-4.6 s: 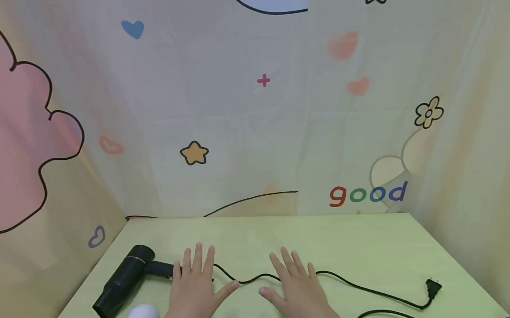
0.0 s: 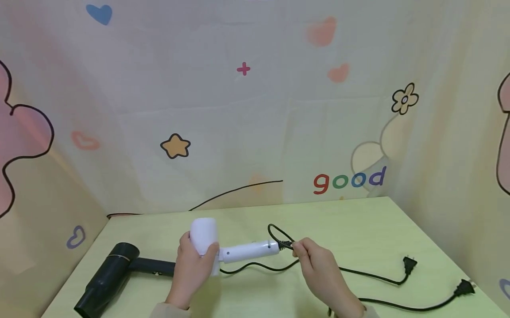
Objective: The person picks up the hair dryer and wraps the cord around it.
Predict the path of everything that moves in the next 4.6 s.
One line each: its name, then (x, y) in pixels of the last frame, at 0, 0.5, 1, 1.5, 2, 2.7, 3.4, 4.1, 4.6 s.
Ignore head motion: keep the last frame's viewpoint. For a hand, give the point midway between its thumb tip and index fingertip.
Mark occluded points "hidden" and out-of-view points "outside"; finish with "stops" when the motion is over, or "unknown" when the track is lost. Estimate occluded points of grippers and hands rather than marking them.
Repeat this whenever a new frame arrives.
white hair dryer with black cord: (221, 254) (223, 246) (217, 245) (214, 238) (217, 244) (220, 272) (223, 281) (217, 263) (214, 255)
left hand: (209, 232) (210, 226) (203, 225) (203, 222) (209, 225) (219, 242) (222, 246) (207, 236) (201, 231)
right hand: (294, 244) (284, 274) unknown

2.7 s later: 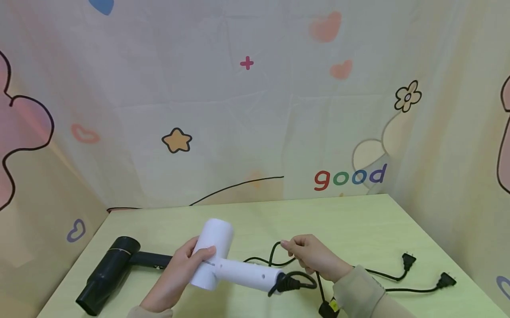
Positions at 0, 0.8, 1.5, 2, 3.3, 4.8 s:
white hair dryer with black cord: (223, 268) (226, 276) (220, 258) (217, 250) (210, 237) (217, 245)
left hand: (221, 237) (223, 242) (208, 231) (203, 226) (197, 217) (208, 223)
right hand: (286, 244) (289, 214) (286, 218) (287, 235) (280, 279) (277, 257)

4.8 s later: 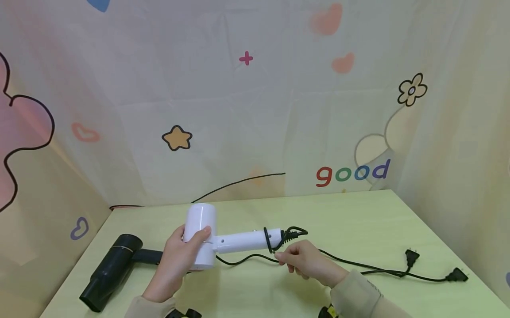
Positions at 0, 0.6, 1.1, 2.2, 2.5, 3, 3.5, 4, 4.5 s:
white hair dryer with black cord: (218, 243) (221, 255) (227, 264) (225, 253) (222, 246) (216, 239) stops
left hand: (208, 221) (218, 226) (226, 230) (216, 222) (211, 218) (203, 215) (199, 214) (201, 215) (202, 216)
right hand: (278, 254) (283, 243) (285, 236) (282, 243) (283, 250) (282, 260) (280, 268) (278, 264) (278, 258)

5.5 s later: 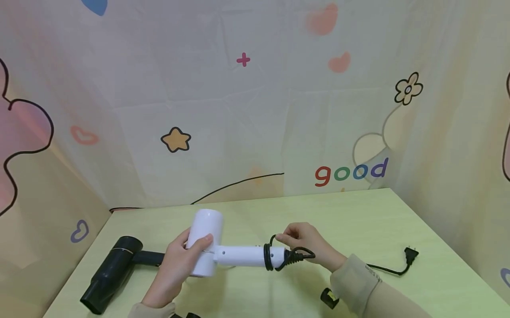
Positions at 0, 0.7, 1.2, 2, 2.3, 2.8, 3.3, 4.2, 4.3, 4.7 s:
white hair dryer with black cord: (220, 254) (225, 268) (225, 266) (220, 252) (217, 244) (212, 238) (210, 236) (211, 240) (211, 240) (212, 246)
left hand: (215, 226) (223, 232) (222, 232) (210, 224) (205, 219) (198, 215) (198, 213) (199, 219) stops
right hand: (281, 235) (282, 231) (278, 233) (274, 243) (274, 245) (277, 260) (277, 273) (273, 262) (275, 260) (277, 252)

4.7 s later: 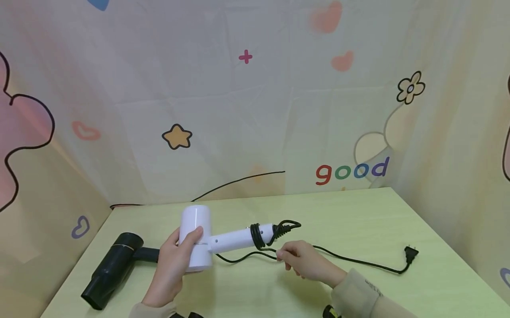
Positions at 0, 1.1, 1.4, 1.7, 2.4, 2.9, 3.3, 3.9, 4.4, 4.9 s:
white hair dryer with black cord: (213, 244) (227, 269) (227, 269) (227, 264) (223, 252) (218, 242) (211, 237) (207, 233) (207, 232) (212, 234)
left hand: (203, 220) (225, 232) (225, 232) (224, 230) (213, 220) (205, 215) (199, 212) (193, 211) (193, 212) (198, 212)
right hand: (278, 251) (282, 238) (279, 232) (278, 230) (274, 242) (275, 252) (275, 259) (281, 275) (284, 278) (284, 271)

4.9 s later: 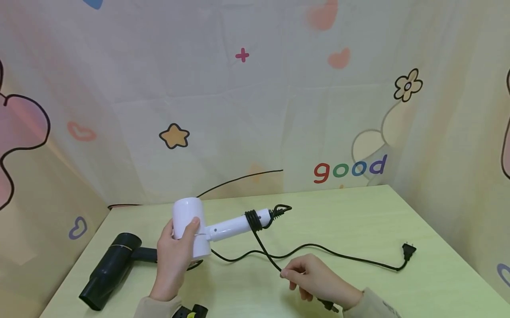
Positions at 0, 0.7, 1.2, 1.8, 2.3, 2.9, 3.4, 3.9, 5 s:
white hair dryer with black cord: (210, 233) (217, 237) (222, 243) (228, 259) (230, 265) (231, 262) (227, 256) (223, 247) (217, 239)
left hand: (196, 212) (205, 214) (213, 216) (224, 225) (227, 229) (226, 227) (218, 223) (213, 218) (205, 214)
right hand: (282, 270) (284, 262) (290, 250) (290, 236) (286, 228) (279, 231) (277, 245) (276, 256) (269, 270)

